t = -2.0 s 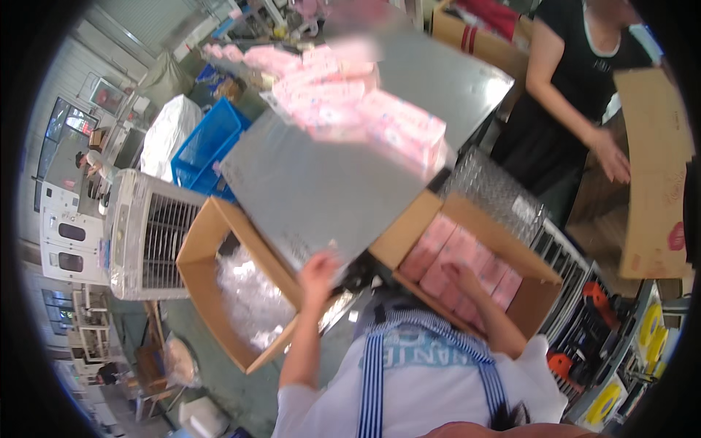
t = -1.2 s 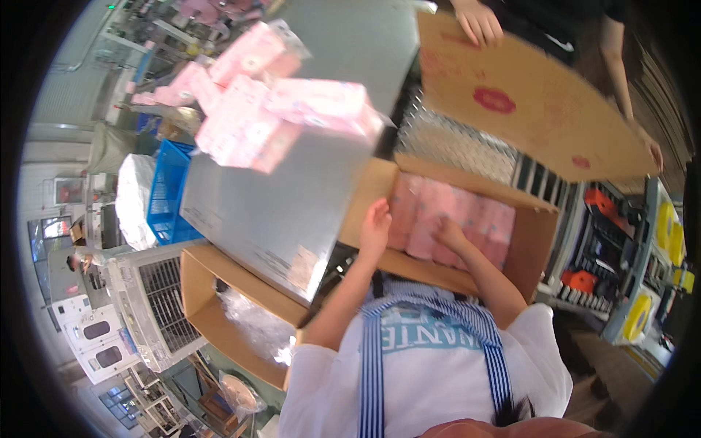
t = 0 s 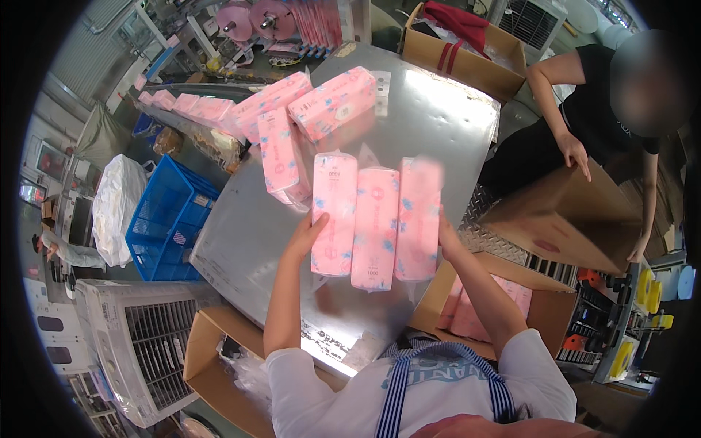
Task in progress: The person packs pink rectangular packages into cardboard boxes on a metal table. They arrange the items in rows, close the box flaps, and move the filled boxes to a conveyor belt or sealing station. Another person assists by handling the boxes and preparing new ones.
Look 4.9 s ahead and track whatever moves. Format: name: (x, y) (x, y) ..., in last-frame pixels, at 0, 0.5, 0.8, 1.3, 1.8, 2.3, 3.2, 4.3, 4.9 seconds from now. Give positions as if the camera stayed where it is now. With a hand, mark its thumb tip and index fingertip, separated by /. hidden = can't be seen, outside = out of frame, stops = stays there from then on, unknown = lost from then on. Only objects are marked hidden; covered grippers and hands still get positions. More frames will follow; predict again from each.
cardboard box: (495, 307) (495, 307) (495, 307) (495, 307) (495, 307) (495, 307) (495, 307) (480, 293) (493, 301)
three pink tissue packs: (376, 222) (450, 281) (500, 317) (466, 305) (476, 300) stops
two pink tissue packs: hidden (290, 175) (290, 175) (290, 175) (304, 173) (337, 196) (450, 270) (557, 328) (557, 328)
left hand: (325, 211)/(322, 203) (387, 272)/(394, 263) (467, 285)/(473, 297) (461, 319)/(468, 297) (317, 225)/(286, 200) (341, 214)/(304, 191) (423, 308)/(414, 278) (494, 323)/(500, 312) (479, 305)/(476, 290)
right hand: (441, 203)/(424, 211) (504, 286)/(494, 271) (537, 320)/(524, 313) (493, 298)/(484, 304) (501, 290)/(508, 279) (421, 243)/(424, 225) (467, 307)/(482, 260) (545, 327)/(547, 324) (514, 334)/(529, 320)

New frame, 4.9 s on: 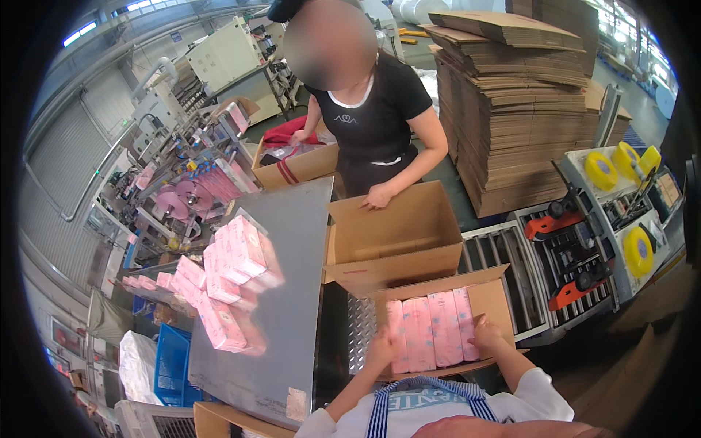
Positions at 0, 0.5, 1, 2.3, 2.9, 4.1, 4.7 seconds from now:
cardboard box: (440, 326) (445, 322) (447, 332) (532, 269) (560, 250) (684, 257) (684, 257)
left hand: (395, 339)/(387, 328) (412, 338)/(398, 314) (399, 343)/(374, 331) (488, 267)/(470, 261) (509, 294)/(501, 283) (322, 360)/(302, 344) (329, 347)/(318, 336)
right hand: (470, 343)/(484, 321) (468, 331)/(472, 312) (460, 334)/(470, 322) (553, 246)/(553, 240) (542, 279)/(549, 263) unknown

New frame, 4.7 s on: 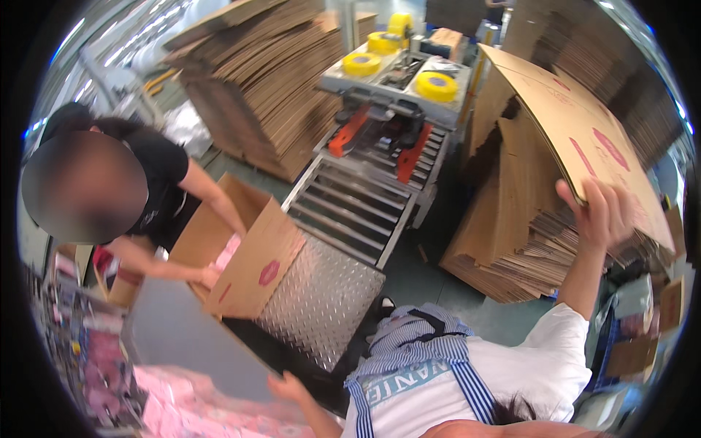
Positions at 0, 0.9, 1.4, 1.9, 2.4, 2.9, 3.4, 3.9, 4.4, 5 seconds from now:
cardboard box: (580, 137) (306, 299) (309, 300) (328, 287) (331, 278) (318, 281) (319, 290) (310, 274) (311, 292) (335, 281)
left hand: (285, 374)/(269, 375) (286, 312)/(267, 311) (284, 316)/(281, 327) (262, 330)/(258, 332) (309, 302)/(307, 295) (330, 313)/(313, 307) (298, 321)/(271, 323) (284, 332)/(279, 333) (263, 367)/(278, 360) (294, 362)/(277, 357)
right hand: (573, 176)/(590, 180) (329, 273)/(313, 256) (356, 299)/(356, 297) (386, 195)/(382, 182) (417, 270)/(394, 265) (288, 245)/(277, 229) (347, 193)/(343, 198) (375, 201)/(387, 208) (339, 304)/(330, 301) (374, 205)/(372, 204)

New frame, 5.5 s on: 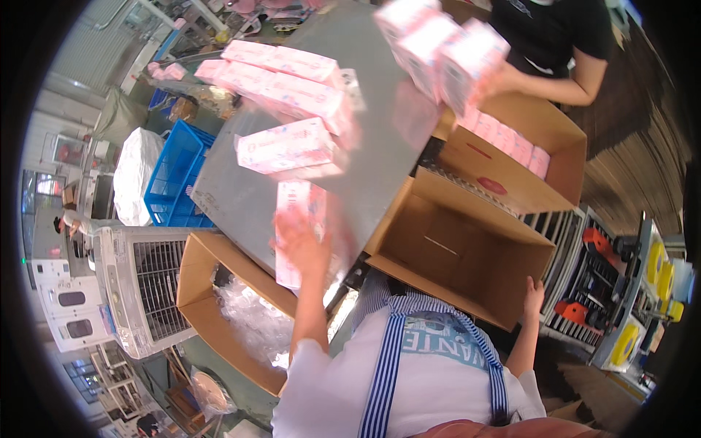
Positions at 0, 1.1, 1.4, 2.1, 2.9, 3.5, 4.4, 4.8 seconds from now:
two pink tissue packs: (294, 192) (372, 218) (435, 235) (418, 232) stops
three pink tissue packs: hidden hidden hidden (259, 84) (305, 111) (339, 122) (327, 171) (367, 192)
left hand: (328, 232)/(305, 204) (337, 193)/(340, 205) (424, 232)/(419, 214) (368, 192)/(370, 179) (329, 100)/(322, 91) (295, 90)/(291, 85) (264, 168)/(282, 164) (308, 189)/(325, 181)
right hand: (530, 278)/(532, 276) (411, 217)/(405, 221) (456, 237)/(448, 234) (440, 256)/(440, 250) (375, 165)/(386, 143) (365, 162)/(381, 142) (389, 160)/(393, 143) (440, 210)/(436, 183)

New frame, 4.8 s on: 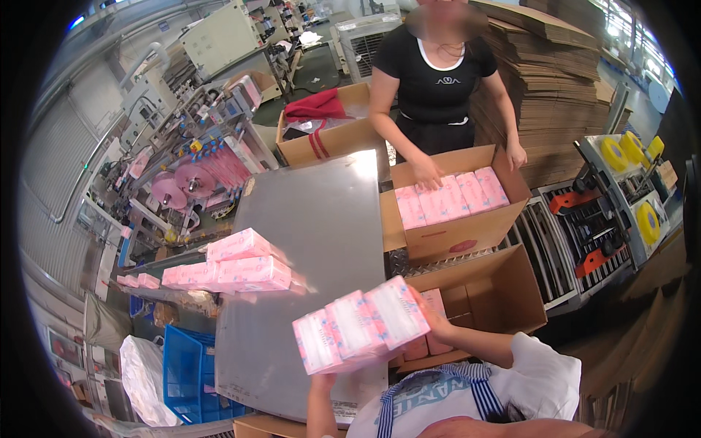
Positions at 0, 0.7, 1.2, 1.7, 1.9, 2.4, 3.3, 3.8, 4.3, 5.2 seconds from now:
three pink tissue packs: (361, 325) (469, 303) (482, 307) (474, 305) stops
pink tissue pack: (252, 274) (252, 274) (252, 274) (252, 274) (252, 274) (378, 330) (411, 327) stops
four pink tissue packs: hidden hidden hidden hidden hidden hidden (272, 275) (272, 275) (279, 273) (289, 275)
small clear plastic bag: hidden hidden hidden hidden hidden outside (337, 391) (454, 320) hidden hidden
left hand: (316, 347)/(325, 335) (438, 309)/(432, 295) (452, 305)/(443, 294) (334, 365)/(323, 360) outside outside (359, 394)/(338, 390) (450, 316)/(460, 315) (342, 279)/(323, 283) (261, 269)/(256, 266)
right hand: (421, 302)/(407, 286) (491, 297)/(498, 273) (477, 301)/(472, 284) (462, 321)/(458, 311) (391, 299)/(381, 293) (384, 330)/(358, 308) (412, 346)/(402, 336) (459, 332)/(453, 309) (401, 332)/(395, 325) (331, 256)/(327, 221)

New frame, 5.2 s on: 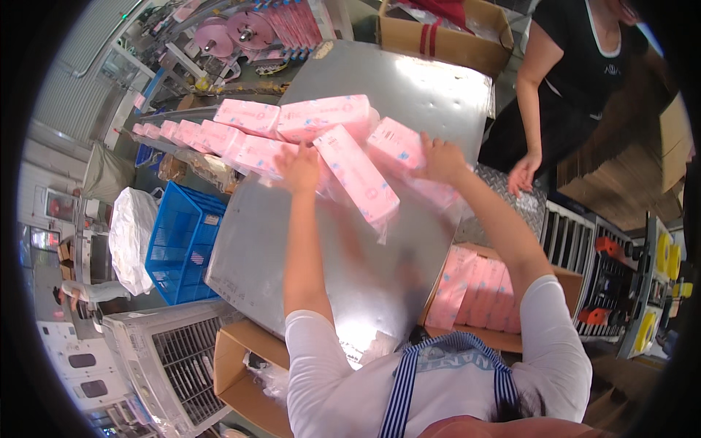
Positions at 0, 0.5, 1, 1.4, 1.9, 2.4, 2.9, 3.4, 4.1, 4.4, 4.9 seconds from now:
cardboard box: (498, 298) (498, 298) (498, 298) (498, 298) (498, 298) (498, 298) (498, 298) (498, 298) (515, 302) (527, 301) (535, 302)
four pink tissue packs: (345, 164) (368, 190) (361, 190) (358, 265) (363, 263) (456, 293) (503, 302) (503, 299) (537, 306) stops
left hand: (323, 151)/(316, 145) (329, 167)/(326, 158) (323, 214)/(320, 206) (302, 281)/(298, 267) (302, 270)/(311, 263) (381, 276)/(396, 272) (475, 269)/(475, 277) (488, 298)/(495, 276) (469, 303)/(484, 289) (459, 280)/(457, 262) (497, 307)/(502, 284)
right hand: (418, 174)/(430, 132) (406, 216)/(442, 177) (400, 215)/(434, 176) (401, 237)/(399, 223) (439, 232)/(419, 212) (543, 303)/(532, 276) (559, 303)/(554, 298) (519, 291)/(534, 268) (558, 313)/(559, 311) (573, 313)/(575, 312) (536, 346)/(539, 324)

